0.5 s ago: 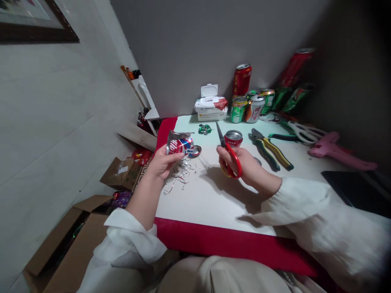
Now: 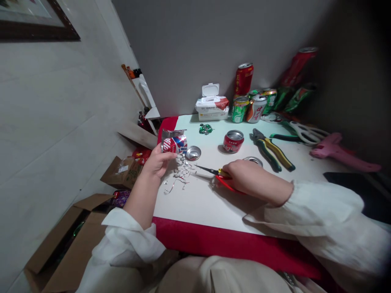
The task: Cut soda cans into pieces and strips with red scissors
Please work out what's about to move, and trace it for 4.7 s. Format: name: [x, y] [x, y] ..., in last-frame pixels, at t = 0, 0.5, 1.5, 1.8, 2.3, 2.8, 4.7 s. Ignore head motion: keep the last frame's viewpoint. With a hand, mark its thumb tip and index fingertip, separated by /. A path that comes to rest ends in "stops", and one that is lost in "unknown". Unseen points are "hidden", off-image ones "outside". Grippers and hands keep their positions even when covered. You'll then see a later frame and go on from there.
red, white and blue cut can sheet: [174, 142] [175, 143] [177, 143] [179, 145] [188, 153] [185, 149] [177, 149]
left hand: [178, 156]/[174, 143] [175, 159]/[174, 145] [176, 160]/[175, 142] [179, 162]/[178, 142] [188, 169]/[186, 145] [184, 171]/[188, 153] [167, 144]/[166, 146]
right hand: [221, 179]/[231, 182] [226, 182]/[234, 183] [229, 180]/[233, 180] [217, 166]/[219, 167] [206, 143]/[204, 142] [202, 130]/[202, 135] unknown

